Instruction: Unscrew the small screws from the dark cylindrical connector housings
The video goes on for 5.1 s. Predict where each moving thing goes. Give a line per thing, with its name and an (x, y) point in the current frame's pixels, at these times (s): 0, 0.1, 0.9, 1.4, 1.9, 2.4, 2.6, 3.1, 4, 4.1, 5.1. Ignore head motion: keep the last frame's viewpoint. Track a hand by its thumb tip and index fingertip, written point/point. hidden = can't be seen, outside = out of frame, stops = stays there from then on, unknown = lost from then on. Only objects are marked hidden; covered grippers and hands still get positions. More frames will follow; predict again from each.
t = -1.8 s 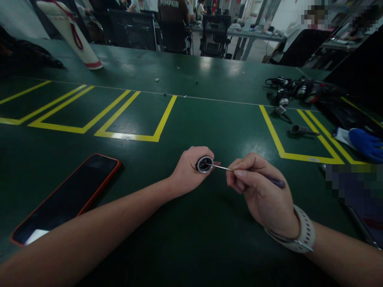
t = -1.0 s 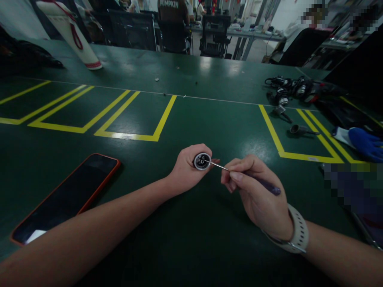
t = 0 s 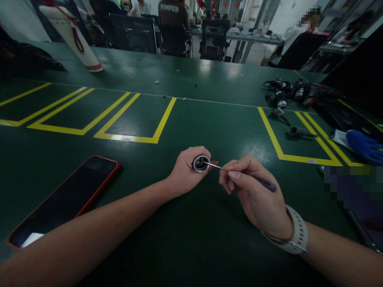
purple-handled screwdriver: (241, 175) (241, 175) (240, 173) (241, 173) (241, 172) (242, 190) (240, 192) (239, 187) (249, 187) (247, 188) (241, 194)
dark cylindrical connector housing: (200, 163) (200, 163) (200, 163) (202, 165) (200, 163) (200, 164) (202, 166) (202, 162) (206, 167) (204, 169) (206, 171)
right hand: (230, 173)/(232, 176) (230, 173)/(232, 176) (230, 172)/(233, 174) (230, 171)/(233, 175) (233, 172)/(239, 176) (228, 189)/(226, 192) (226, 191)/(222, 193) (226, 188)/(224, 190) (229, 184)/(228, 190) (227, 186)/(227, 192) (224, 189)/(227, 197)

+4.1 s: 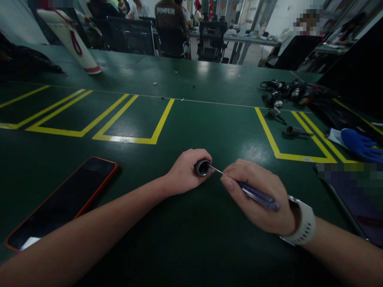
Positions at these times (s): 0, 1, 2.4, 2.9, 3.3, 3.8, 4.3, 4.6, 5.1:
purple-handled screwdriver: (242, 186) (238, 192) (243, 165) (259, 170) (225, 177) (244, 160) (315, 133) (301, 132) (284, 119)
dark cylindrical connector housing: (202, 168) (204, 171) (205, 173) (199, 165) (207, 169) (226, 156) (255, 148) (270, 144) (303, 135)
dark cylindrical connector housing: (275, 112) (275, 112) (275, 112) (275, 112) (275, 112) (275, 112) (275, 112) (275, 112) (264, 110)
left hand: (214, 172)/(209, 170) (214, 171)/(208, 172) (218, 176)/(212, 176) (217, 169)/(208, 169) (213, 178)/(214, 164) (213, 168)/(216, 141) (214, 170)/(218, 145) (213, 171)/(219, 149) (215, 172)/(221, 153)
right hand: (224, 184)/(224, 190) (220, 187)/(224, 195) (235, 156)/(235, 169) (249, 166)/(248, 178) (213, 194)/(210, 183) (234, 171)/(228, 166) (317, 140)/(304, 143) (305, 141)/(292, 142) unknown

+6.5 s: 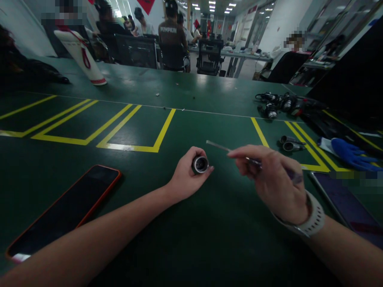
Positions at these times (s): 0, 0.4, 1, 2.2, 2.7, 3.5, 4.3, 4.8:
purple-handled screwdriver: (254, 161) (246, 192) (242, 173) (243, 181) (243, 173) (238, 170) (241, 175) (238, 187)
dark cylindrical connector housing: (200, 164) (201, 172) (204, 176) (205, 177) (203, 175) (202, 175) (201, 172) (201, 169)
left hand: (212, 168)/(207, 161) (216, 174)/(207, 175) (216, 177)/(209, 179) (217, 178)/(209, 179) (219, 178)/(209, 179) (219, 180)/(210, 181) (217, 175)/(208, 175) (216, 171)/(207, 175)
right hand: (261, 157)/(234, 158) (231, 185)/(233, 205) (231, 158)/(234, 184) (230, 169)/(235, 192) (237, 161)/(236, 184) (235, 154)/(235, 178) (236, 160)/(235, 183) (227, 180)/(228, 197)

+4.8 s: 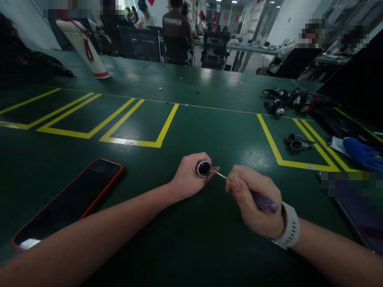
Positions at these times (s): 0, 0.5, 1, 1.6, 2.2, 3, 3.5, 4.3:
purple-handled screwdriver: (242, 188) (241, 186) (244, 179) (242, 191) (244, 189) (244, 180) (239, 210) (225, 218)
dark cylindrical connector housing: (203, 168) (201, 167) (204, 173) (207, 176) (206, 175) (205, 175) (206, 174) (204, 171)
left hand: (218, 170)/(209, 173) (216, 167)/(206, 172) (215, 174)/(207, 177) (215, 178)/(209, 181) (216, 176)/(209, 179) (218, 178)/(210, 179) (217, 175)/(208, 178) (216, 172)/(207, 177)
right hand: (230, 181)/(231, 199) (230, 179)/(229, 197) (232, 166)/(236, 192) (222, 181)/(235, 205) (229, 179)/(234, 201) (232, 166)/(238, 193) (219, 198)/(223, 214) (203, 218)/(217, 221)

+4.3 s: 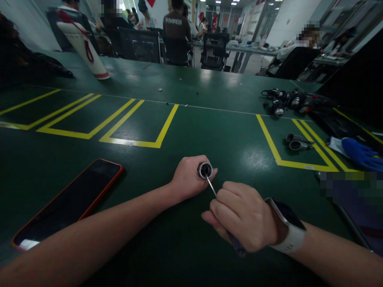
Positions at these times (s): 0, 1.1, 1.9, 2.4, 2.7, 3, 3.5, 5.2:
purple-handled screwdriver: (226, 216) (246, 176) (248, 171) (251, 178) (230, 173) (234, 184) (322, 141) (322, 123)
dark cylindrical connector housing: (205, 170) (207, 176) (205, 175) (202, 172) (206, 177) (215, 179) hidden (356, 171)
dark cylindrical connector housing: (292, 139) (292, 139) (292, 139) (292, 139) (292, 139) (292, 139) (292, 139) (327, 129)
left hand: (217, 171)/(208, 176) (216, 177)/(210, 178) (220, 177)/(212, 179) (223, 178)/(212, 176) (224, 185)/(215, 178) (226, 191)/(223, 160) (230, 193)/(231, 172) unknown
right hand: (204, 216)/(218, 219) (229, 163)/(239, 190) (241, 156)/(241, 184) (248, 166)/(246, 194) (215, 195)/(218, 183) (227, 188)/(221, 187) (319, 154)/(309, 153) (303, 136)/(304, 130)

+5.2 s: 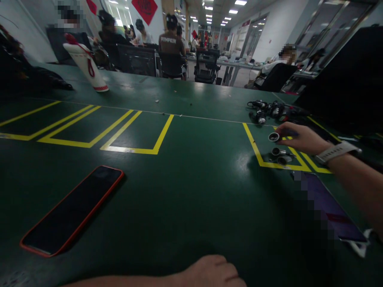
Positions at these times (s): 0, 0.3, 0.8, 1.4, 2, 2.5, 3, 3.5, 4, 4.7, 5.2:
purple-handled screwdriver: (287, 132) (270, 199) (223, 240) (220, 239) (233, 222) (236, 227) (227, 234) (237, 221) (246, 252) (231, 268) (228, 272)
dark cylindrical connector housing: (275, 137) (253, 212) (210, 244) (202, 231) (199, 221) (193, 206) (194, 208) (190, 208) (198, 208) (199, 211) (199, 214)
right hand: (275, 141)/(276, 137) (254, 210)/(259, 206) (216, 251)/(209, 254) (216, 253)/(208, 250) (228, 229)/(218, 220) (228, 223)/(225, 239) (220, 234)/(218, 249) (231, 218)/(227, 234) (234, 249)/(223, 252) (218, 259)/(207, 260) (214, 261)/(206, 265)

